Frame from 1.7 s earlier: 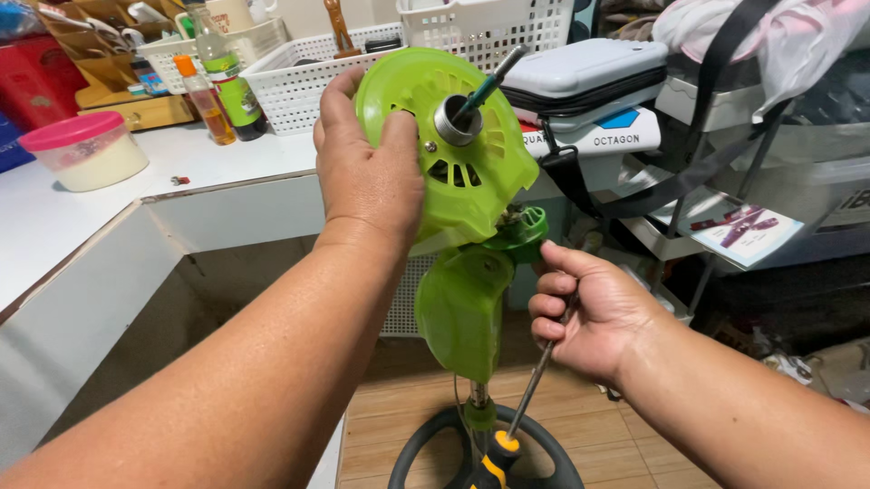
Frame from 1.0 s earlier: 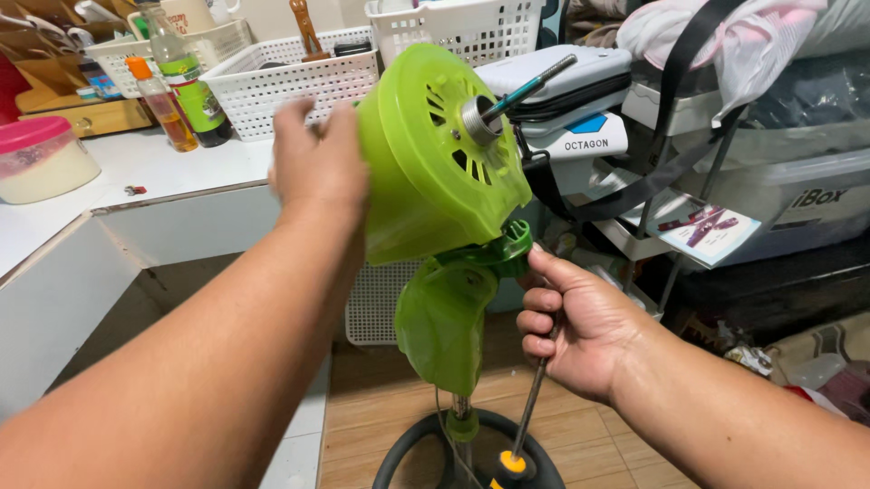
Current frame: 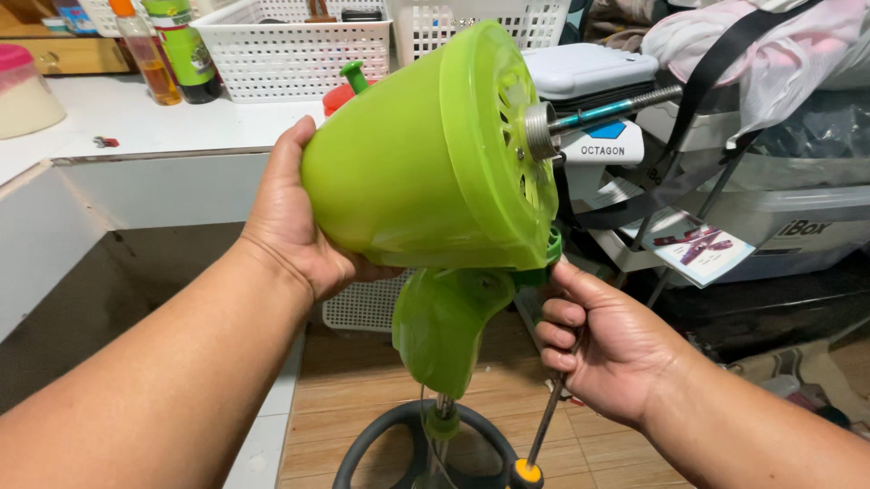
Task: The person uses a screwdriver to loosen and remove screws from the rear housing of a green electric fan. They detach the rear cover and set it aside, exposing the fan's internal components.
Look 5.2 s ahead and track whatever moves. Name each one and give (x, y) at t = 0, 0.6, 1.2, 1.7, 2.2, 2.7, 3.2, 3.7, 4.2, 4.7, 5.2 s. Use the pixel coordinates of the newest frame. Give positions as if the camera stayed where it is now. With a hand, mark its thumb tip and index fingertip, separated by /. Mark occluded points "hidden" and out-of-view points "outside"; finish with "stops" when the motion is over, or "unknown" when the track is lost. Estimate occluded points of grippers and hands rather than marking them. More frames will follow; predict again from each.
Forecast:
green electric stand fan: (438, 217) (434, 218) (444, 217) (455, 221) (452, 218) (477, 225) (456, 220) (469, 231) (473, 238) (469, 237) (449, 215)
black and yellow screwdriver: (537, 441) (541, 446) (564, 453) (539, 456) (594, 441) (671, 414) (658, 330) (736, 247) (716, 262) (704, 344) (683, 301)
small metal bolt: hidden hidden hidden (550, 306) (588, 276) (647, 223) (684, 128) (641, 154) (599, 178) (559, 202) (551, 168)
left hand: (300, 116)/(392, 135) (268, 165)/(364, 156) (293, 112)/(385, 115) (330, 87)/(415, 119) (326, 94)/(399, 131) (515, 92)/(435, 43) (370, 139)/(284, 120) (496, 304)/(369, 259) (496, 304)/(400, 273) (493, 296)/(401, 273) (466, 290)/(426, 279)
right hand: (558, 261)/(565, 286) (555, 259)/(564, 282) (552, 260)/(555, 283) (559, 278)/(547, 300) (609, 268)/(610, 278) (672, 210)/(681, 235) (687, 92)/(643, 110) (563, 138)/(561, 171) (547, 152)/(536, 195) (554, 142)/(599, 172) (542, 81)/(590, 139)

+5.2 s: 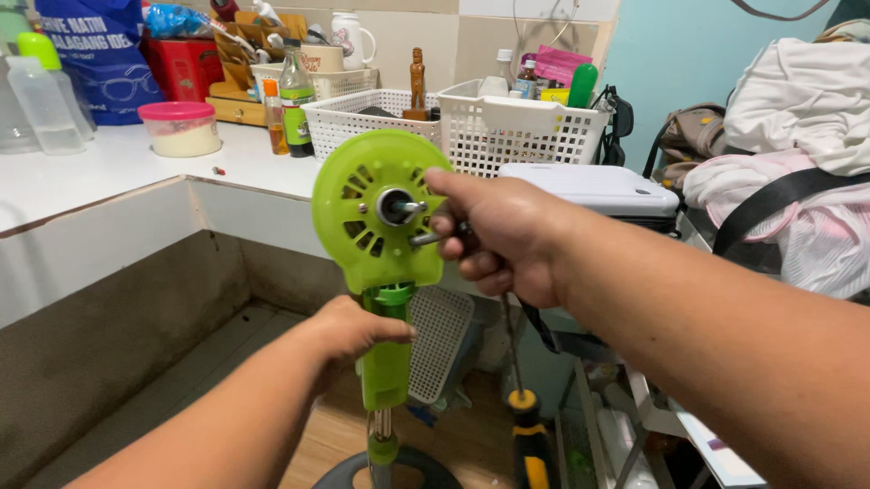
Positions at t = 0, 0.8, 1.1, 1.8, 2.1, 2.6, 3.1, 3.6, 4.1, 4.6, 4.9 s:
green electric stand fan: (385, 265) (377, 240) (395, 244) (412, 254) (411, 252) (415, 259) (421, 264) (409, 262) (398, 259) (408, 245) (411, 245)
black and yellow screwdriver: (522, 394) (479, 316) (505, 309) (523, 321) (509, 322) (502, 343) (504, 352) (512, 346) (505, 314) (502, 305) (507, 305)
small metal bolt: (426, 239) (450, 178) hidden hidden hidden hidden hidden hidden (491, 171) hidden hidden
left hand: (408, 341)/(394, 324) (352, 177)/(332, 147) (391, 179)/(382, 135) (403, 223)/(353, 153) (441, 300)/(330, 182) (426, 293)/(338, 182) (428, 298)/(346, 175) (403, 246)/(349, 201) (381, 106)/(401, 132) (419, 133)/(428, 135) (393, 137)/(388, 137)
right hand: (433, 175)/(456, 223) (462, 160)/(440, 172) (455, 153)/(455, 186) (466, 152)/(460, 208) (446, 176)/(469, 206) (460, 182)/(474, 217) (465, 193)/(479, 227) (495, 175)/(483, 207) (499, 182)/(492, 170) (485, 184)/(506, 158) (506, 162)/(503, 155)

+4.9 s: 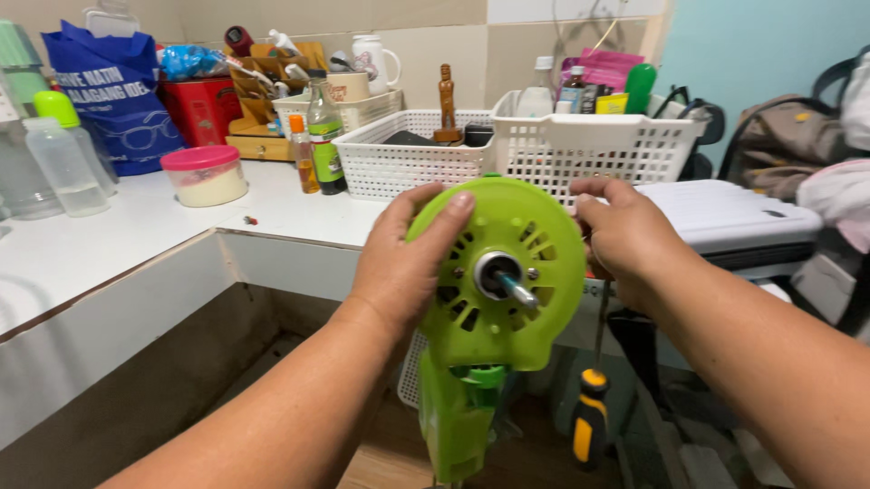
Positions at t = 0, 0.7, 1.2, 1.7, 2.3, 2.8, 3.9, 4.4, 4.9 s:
green electric stand fan: (487, 326) (473, 337) (485, 350) (478, 342) (472, 331) (472, 333) (489, 345) stops
black and yellow screwdriver: (595, 375) outside (665, 464) (651, 443) (639, 466) (623, 475) (639, 475) outside outside
left hand: (461, 201)/(444, 190) (417, 262)/(403, 257) (495, 376)/(393, 275) (501, 389)/(386, 275) (504, 383)/(376, 270) (509, 374)/(386, 275) (506, 382)/(399, 289) (505, 383)/(400, 288) (490, 328)/(408, 304)
right hand: (581, 203)/(573, 192) (560, 268)/(557, 296) (533, 260)/(552, 295) (526, 249)/(536, 271) (523, 281)/(534, 278) (512, 271)/(529, 297) (546, 322)/(565, 298) (535, 355)/(526, 321) (534, 364)/(529, 333)

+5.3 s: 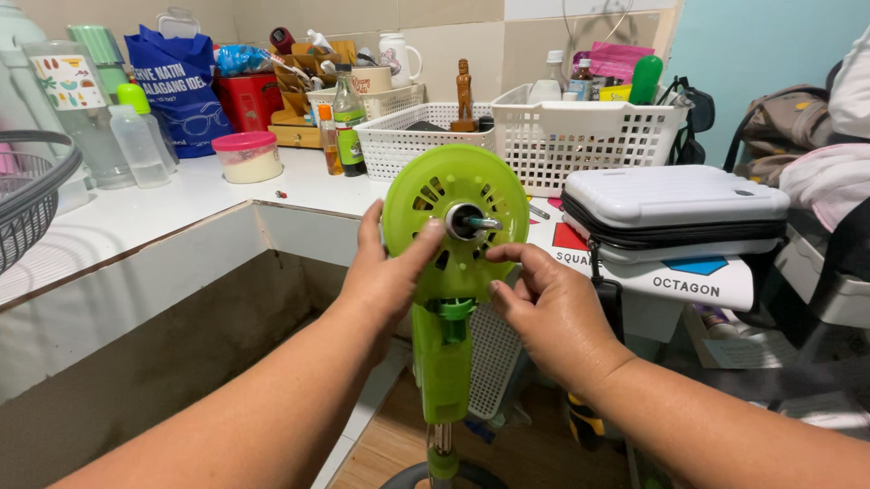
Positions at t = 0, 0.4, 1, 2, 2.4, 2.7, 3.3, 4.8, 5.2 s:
green electric stand fan: (451, 274) (454, 281) (444, 272) (439, 271) (450, 270) (437, 272) (429, 302) (280, 314) (339, 336)
black and yellow screwdriver: (576, 405) (584, 407) (597, 428) (602, 458) (594, 466) (609, 471) (585, 466) (286, 259) (530, 196)
left hand: (436, 225)/(381, 202) (425, 235)/(377, 219) (422, 245)/(383, 230) (427, 279)/(358, 257) (494, 305)/(414, 287) (479, 304)/(404, 293) (467, 347)/(395, 326) (213, 58)/(254, 106) (350, 224)/(334, 245)
right hand: (491, 289)/(486, 262) (496, 285)/(491, 264) (499, 294)/(499, 252) (526, 286)/(523, 268) (516, 294)/(513, 278) (520, 298)/(521, 280) (516, 283)/(517, 262) (209, 312)/(292, 273) (495, 275)/(550, 212)

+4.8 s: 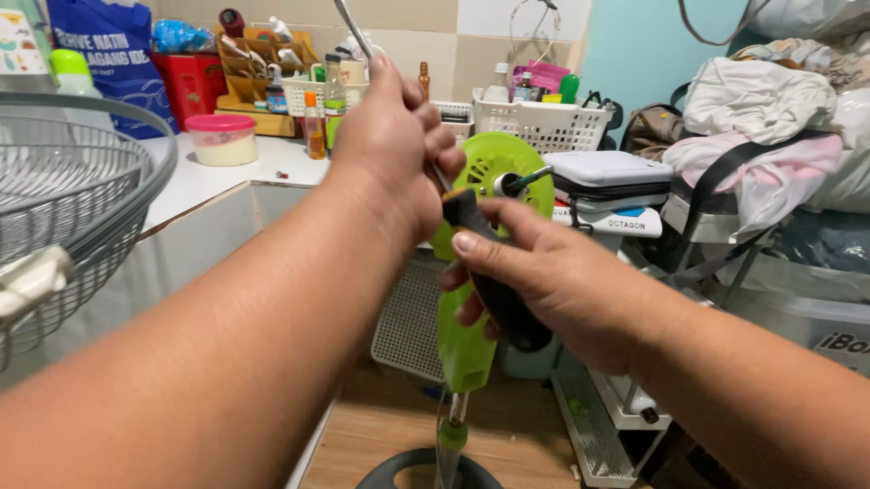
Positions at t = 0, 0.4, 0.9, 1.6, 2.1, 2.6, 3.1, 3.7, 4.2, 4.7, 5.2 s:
green electric stand fan: (483, 244) (528, 256) (537, 254) (580, 247) (620, 260) (671, 258) (683, 261) stops
black and yellow screwdriver: (459, 211) (619, 165) (654, 208) (762, 216) (813, 222) (817, 228) (819, 225) (828, 228) (824, 222) (829, 224) (832, 223)
left hand: (380, 53)/(420, 94) (447, 195)/(406, 217) (494, 221)/(431, 241) (512, 231)/(440, 177) (531, 230)/(500, 185) (549, 265)/(532, 190) (559, 278)/(537, 190) stops
right hand: (469, 236)/(452, 224) (609, 213)/(618, 178) (682, 258)/(664, 213) (805, 256)/(825, 210) (847, 249)/(839, 210) (855, 248)/(842, 211) (859, 247)/(850, 211) (865, 262)/(860, 224) (860, 245)/(853, 205) outside/(855, 206) outside/(853, 201)

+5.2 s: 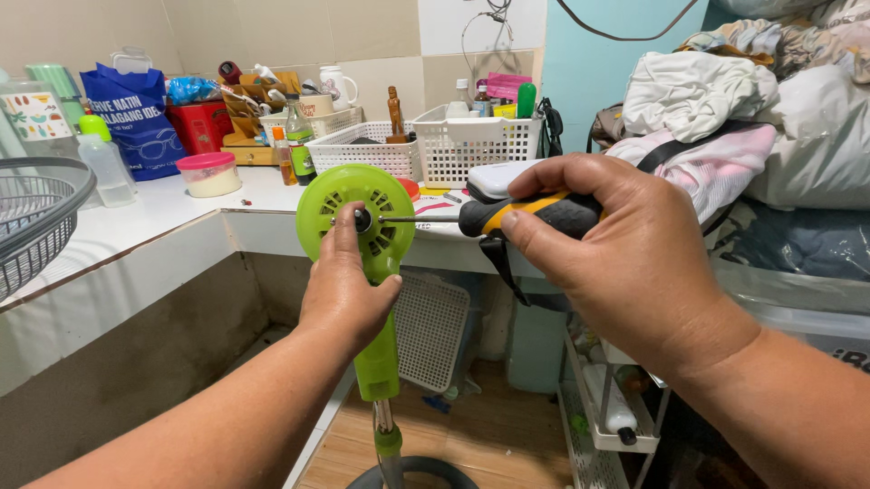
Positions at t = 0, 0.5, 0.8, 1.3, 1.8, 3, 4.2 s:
green electric stand fan: (362, 261) (362, 262) (358, 260) (343, 265) (345, 260) (340, 260) (326, 261)
black and yellow screwdriver: (485, 217) (477, 220) (483, 220) (467, 232) (495, 275) (460, 294) (455, 272)
left hand: (395, 281)/(359, 202) (405, 278)/(372, 204) (403, 254)/(381, 207) (356, 252)/(346, 206) (349, 223)/(342, 206) (282, 190)/(289, 199) (300, 225)/(304, 245)
right hand: (508, 224)/(515, 195) (488, 237)/(510, 204) (506, 255)/(524, 211) (497, 220)/(508, 247) (527, 280)/(537, 279) (492, 313)/(492, 300) (508, 255)/(501, 278)

